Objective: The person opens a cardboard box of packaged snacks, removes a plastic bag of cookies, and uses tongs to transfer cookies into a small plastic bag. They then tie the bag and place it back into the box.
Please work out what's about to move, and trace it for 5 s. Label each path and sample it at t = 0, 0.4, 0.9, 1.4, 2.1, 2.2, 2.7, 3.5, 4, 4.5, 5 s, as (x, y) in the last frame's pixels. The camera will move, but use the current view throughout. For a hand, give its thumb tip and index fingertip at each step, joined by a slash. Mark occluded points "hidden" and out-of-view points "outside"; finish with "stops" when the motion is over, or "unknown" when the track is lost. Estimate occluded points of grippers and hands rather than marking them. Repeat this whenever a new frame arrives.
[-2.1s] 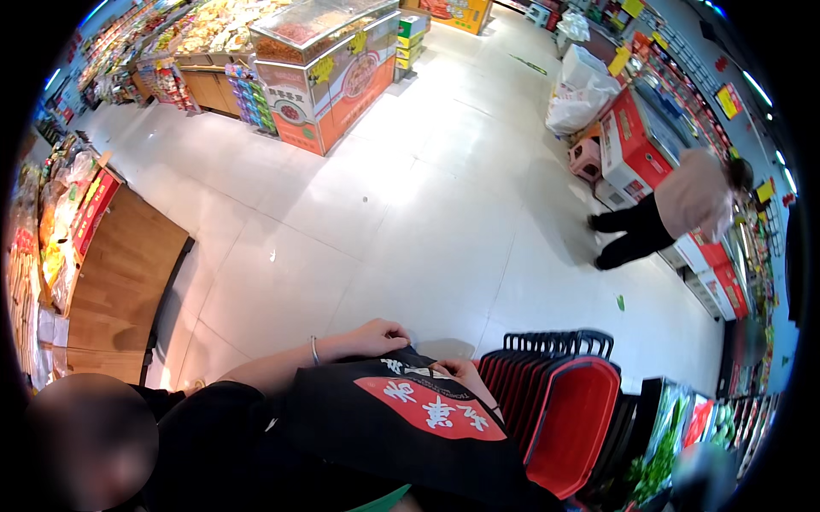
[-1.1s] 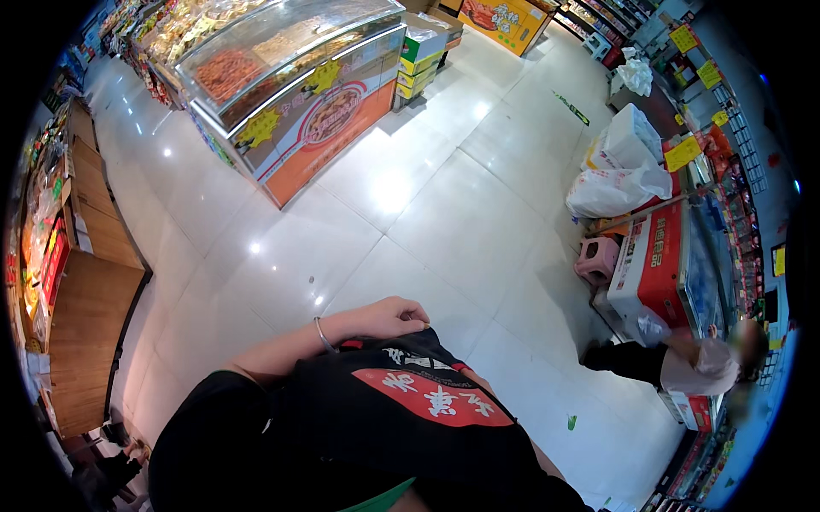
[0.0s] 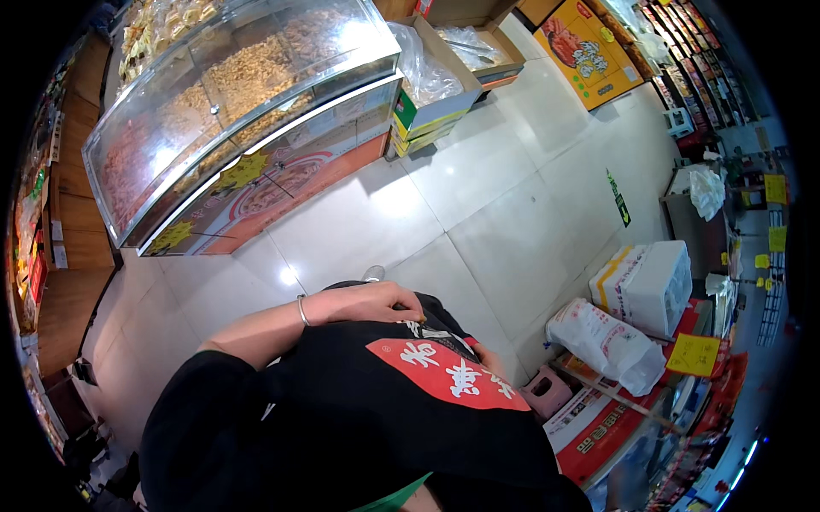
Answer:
green cardboard box with a nearly empty plastic liner: (430, 79) (430, 79) (430, 79) (430, 79) (430, 79) (430, 79) (430, 79) (405, 82) (400, 86) (427, 80) (492, 74)
left hand: (418, 318)/(418, 318) (497, 197)/(489, 209) (521, 135)/(521, 146) (509, 92)/(507, 100) (502, 86)/(502, 94) (495, 89)/(495, 97) (441, 103)/(440, 109) (404, 122)/(389, 125) (387, 125)/(382, 141) (422, 126)/(422, 140) (480, 76)/(473, 81)
right hand: (466, 348)/(464, 350) (514, 266)/(514, 276) (530, 199)/(533, 205) (540, 170)/(541, 175) (556, 136)/(558, 139) (561, 127)/(561, 127) (574, 111)/(571, 107) (510, 81)/(513, 91) (452, 84)/(454, 87) (494, 82)/(492, 83) (547, 101)/(549, 109)

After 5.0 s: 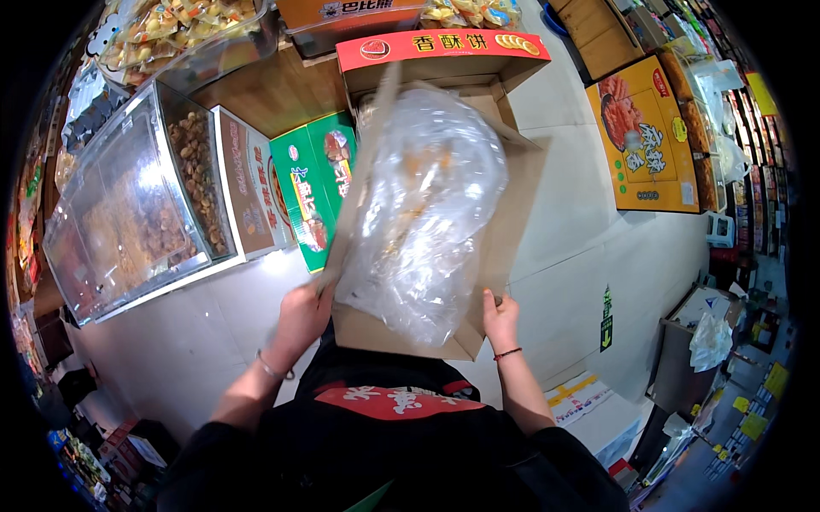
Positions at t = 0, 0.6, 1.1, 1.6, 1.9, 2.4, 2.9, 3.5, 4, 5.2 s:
green cardboard box with a nearly empty plastic liner: (423, 218) (496, 167) (497, 165) (496, 158) (491, 157) (489, 168) stops
green cardboard box full of cookies: (315, 182) (315, 182) (315, 182) (315, 182) (315, 182) (315, 182) (315, 182) (325, 212) (325, 217) (320, 193)
blue utility knife: hidden (530, 275) (566, 261) (564, 258) (512, 264) (386, 277) (381, 268) (373, 264) (364, 267) (340, 166)
left hand: (334, 289)/(330, 287) (422, 203)/(424, 174) (433, 218)/(428, 192) (445, 235)/(424, 204) (428, 238)/(416, 211) (397, 309)/(400, 322) (327, 280)/(330, 278) (312, 270)/(313, 267) (311, 272)/(314, 269) (304, 251)/(305, 260)
right hand: (487, 290)/(488, 298) (528, 229)/(528, 234) (555, 211)/(557, 216) (550, 202)/(556, 213) (572, 203)/(575, 206) (371, 278)/(366, 274) (381, 276)/(376, 280) (369, 272)/(365, 275) (360, 276)/(356, 280) (347, 169)/(352, 167)

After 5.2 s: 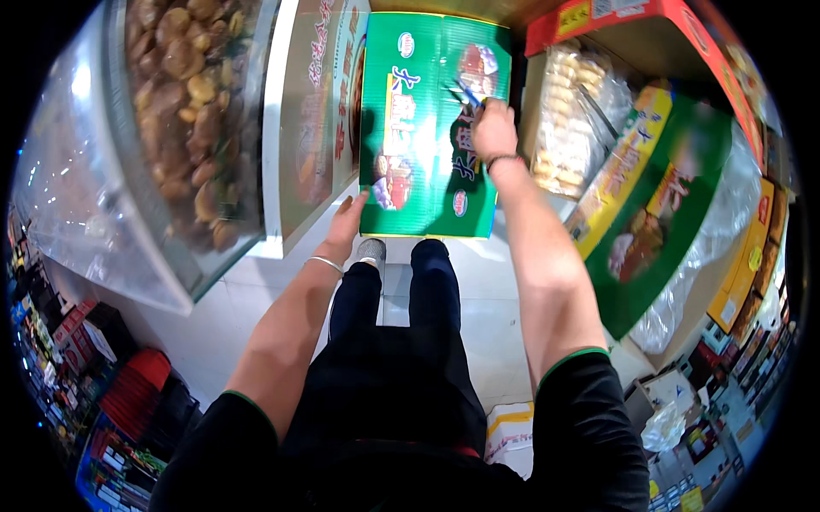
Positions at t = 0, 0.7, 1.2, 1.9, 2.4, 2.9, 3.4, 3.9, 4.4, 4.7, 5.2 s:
green cardboard box full of cookies: (430, 125) (428, 123) (432, 146) (429, 142) (433, 141) (436, 143) (431, 144) (431, 150) stops
blue utility knife: (470, 97) (437, 17) (437, 43) (430, 37) (437, 36) (461, 38) (458, 110) (450, 190) (444, 51) (442, 51) (439, 100)
left hand: (360, 193)/(352, 199) (358, 214)/(372, 211) (359, 238)/(374, 234) (343, 231)/(348, 233) (389, 212)/(363, 190) (388, 214)/(366, 188) (384, 215)/(360, 193) (377, 239)/(358, 216) (420, 193)/(424, 176) (420, 195)/(425, 178) (404, 179)/(410, 163)
right hand: (480, 107)/(485, 107) (450, 21)/(458, 21) (453, 42)/(455, 38) (447, 30)/(434, 27) (454, 35)/(447, 34) (485, 27)/(466, 27) (460, 36)/(467, 37) (459, 196)/(460, 200) (453, 71)/(451, 53) (452, 67)/(448, 51) (446, 118)/(444, 104)

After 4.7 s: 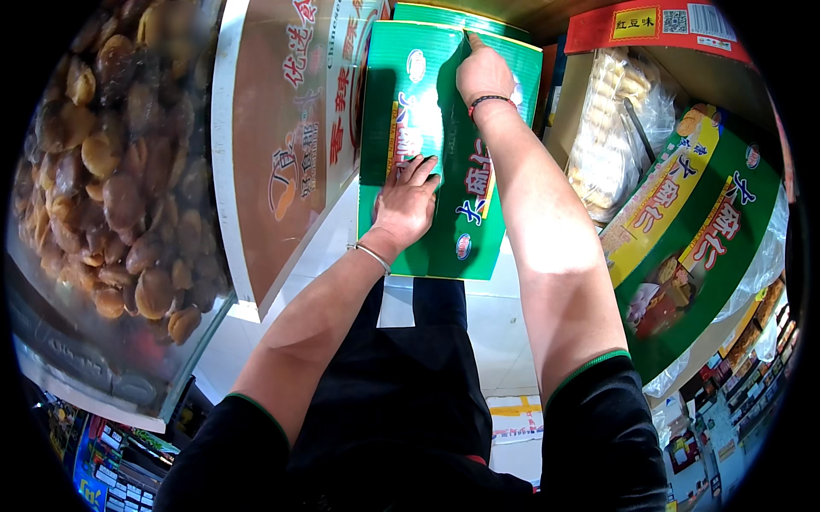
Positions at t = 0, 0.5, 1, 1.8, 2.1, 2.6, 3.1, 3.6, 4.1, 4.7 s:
green cardboard box full of cookies: (448, 148) (445, 149) (442, 154) (440, 175) (438, 173) (442, 164) (444, 161) (445, 164) stops
blue utility knife: (468, 36) (459, 93) hidden hidden (452, 286) (453, 278) (488, 303) (475, 154) (442, 156) (428, 174)
left hand: (428, 199)/(436, 180) (412, 180)/(420, 162) (409, 197)/(424, 175) (423, 238)/(430, 232) (425, 245)/(433, 236) (415, 259)/(414, 255) (415, 254)/(417, 252) (419, 259)/(421, 258) stops
right hand: (477, 56)/(474, 36) (466, 114)/(464, 98) (448, 211)/(453, 186) (424, 300)/(429, 281) (435, 283)/(428, 294) (458, 261)/(446, 263) (475, 293)/(479, 284) (461, 156)/(464, 134) (430, 166)/(441, 171) (423, 192)/(430, 190)

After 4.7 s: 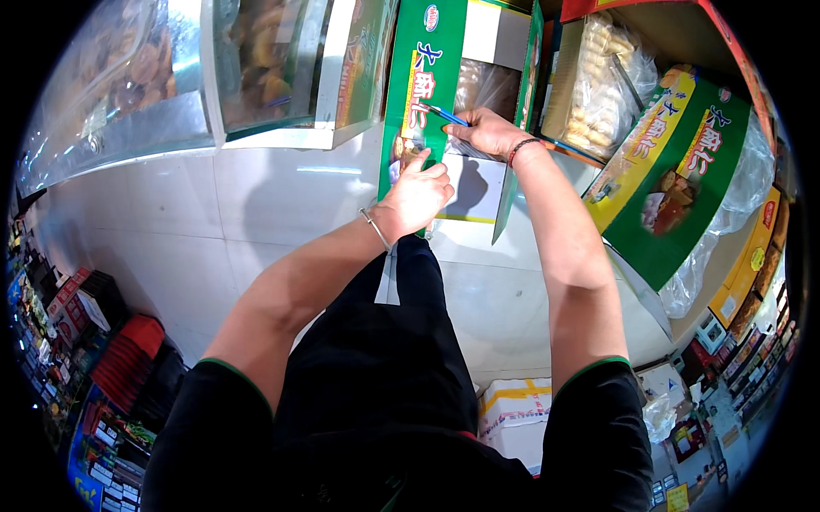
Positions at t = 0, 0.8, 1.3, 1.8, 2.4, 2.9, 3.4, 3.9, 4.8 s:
green cardboard box full of cookies: (461, 109) (461, 106) (459, 81) (463, 83) (465, 87) (455, 95) (461, 101) (453, 103) (462, 82)
blue utility knife: (448, 116) (524, 151) (547, 137) (555, 150) (556, 147) (549, 144) (537, 136) (493, 57) (534, 0)
left hand: (439, 197)/(442, 196) (387, 183)/(378, 167) (371, 135)/(363, 141) (397, 169)/(392, 148) (445, 134)/(438, 118) (435, 170)/(420, 175) (439, 204)/(430, 198) (423, 212)/(393, 169) (421, 209)/(408, 180)
right hand: (445, 131)/(449, 133) (517, 170)/(535, 157) (540, 140)/(543, 141) (549, 149)/(556, 154) (548, 145)/(554, 154) (539, 141)/(543, 153) (524, 126)/(523, 150) (492, 48)/(483, 41) outside

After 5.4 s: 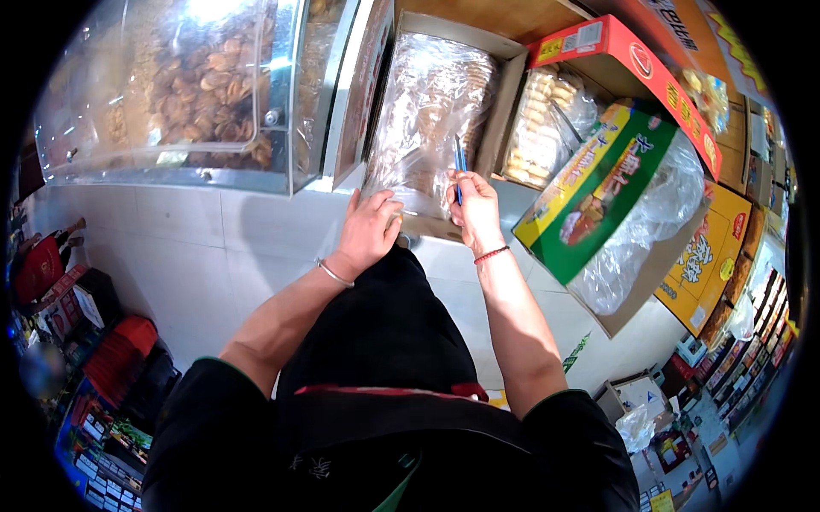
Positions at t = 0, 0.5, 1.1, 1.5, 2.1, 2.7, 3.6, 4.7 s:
blue utility knife: (460, 169) (515, 373) (521, 417) hidden hidden hidden hidden hidden
clear plastic bag of brown cookies: (433, 122) (433, 122) (433, 122) (433, 122) (433, 121) (451, 129) (454, 127) (458, 123)
left hand: (398, 221)/(398, 208) (404, 227)/(405, 216) (414, 206)/(413, 193) (402, 201)/(394, 178) (464, 226)/(463, 207) (494, 222)/(501, 217) (447, 162)/(432, 143) (486, 208)/(490, 189)
right hand: (460, 173)/(450, 168) (514, 385)/(501, 377) (509, 416)/(509, 401) (532, 398)/(521, 384) (456, 162)/(468, 156) (471, 138)/(478, 115) (523, 129)/(531, 116) (543, 161)/(543, 153)

